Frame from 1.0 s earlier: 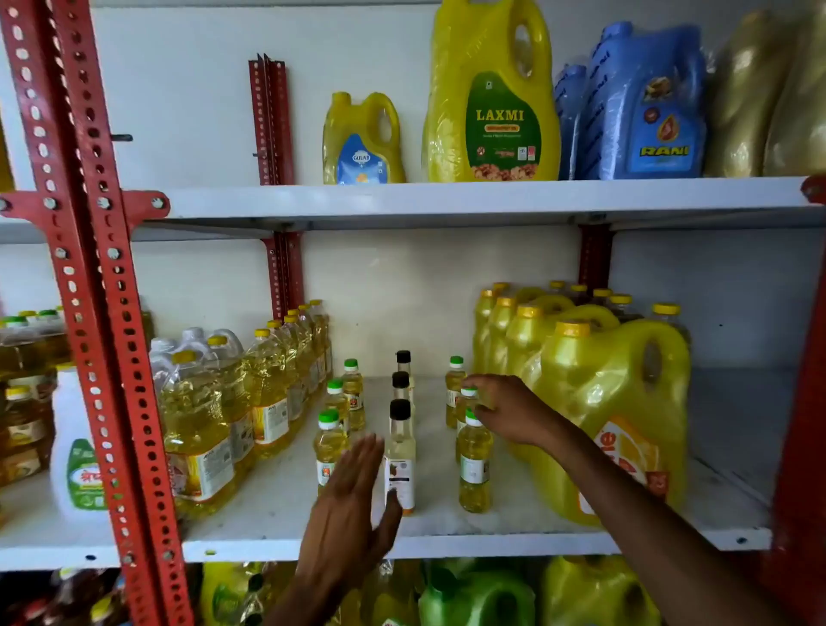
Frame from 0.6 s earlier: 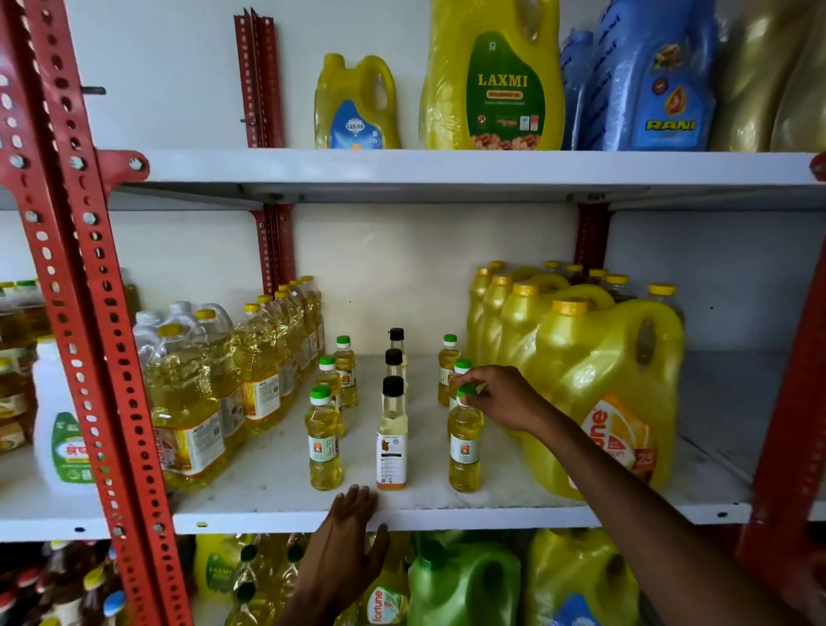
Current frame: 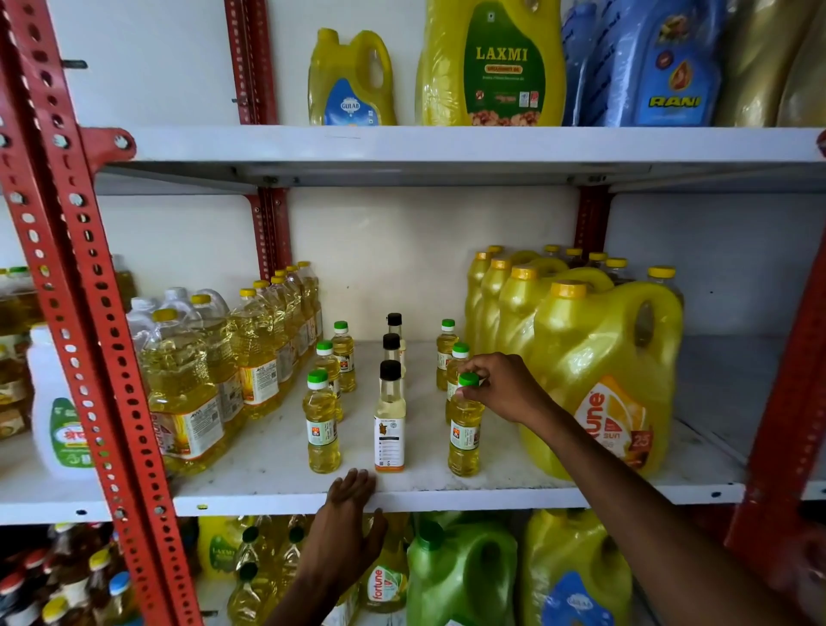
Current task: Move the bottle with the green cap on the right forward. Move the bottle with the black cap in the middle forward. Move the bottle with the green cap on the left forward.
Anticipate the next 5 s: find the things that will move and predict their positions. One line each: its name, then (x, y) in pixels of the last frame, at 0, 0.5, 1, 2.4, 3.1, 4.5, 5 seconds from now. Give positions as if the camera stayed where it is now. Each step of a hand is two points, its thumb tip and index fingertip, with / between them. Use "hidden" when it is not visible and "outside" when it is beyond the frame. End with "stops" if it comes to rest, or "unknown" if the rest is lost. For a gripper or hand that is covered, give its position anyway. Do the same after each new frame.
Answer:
small oil bottle with green cap: (465, 427) (473, 437) (471, 437) (443, 433) stops
small bottle with black cap: (390, 421) (390, 421) (390, 421) (386, 432) (384, 434) (377, 440) (377, 440)
small oil bottle with green cap: (321, 423) (321, 423) (321, 423) (321, 423) (321, 423) (312, 430) (309, 441)
left hand: (387, 507)/(375, 462) (386, 510)/(372, 464) (368, 521)/(355, 472) (354, 526)/(349, 473) (342, 527)/(336, 475) (282, 521)/(276, 476) (281, 524)/(275, 477)
right hand: (461, 395)/(460, 371) (462, 400)/(467, 379) (449, 389)/(464, 360) (373, 399)/(374, 373) (369, 406)/(373, 372) (294, 399)/(300, 379) (289, 405)/(295, 384)

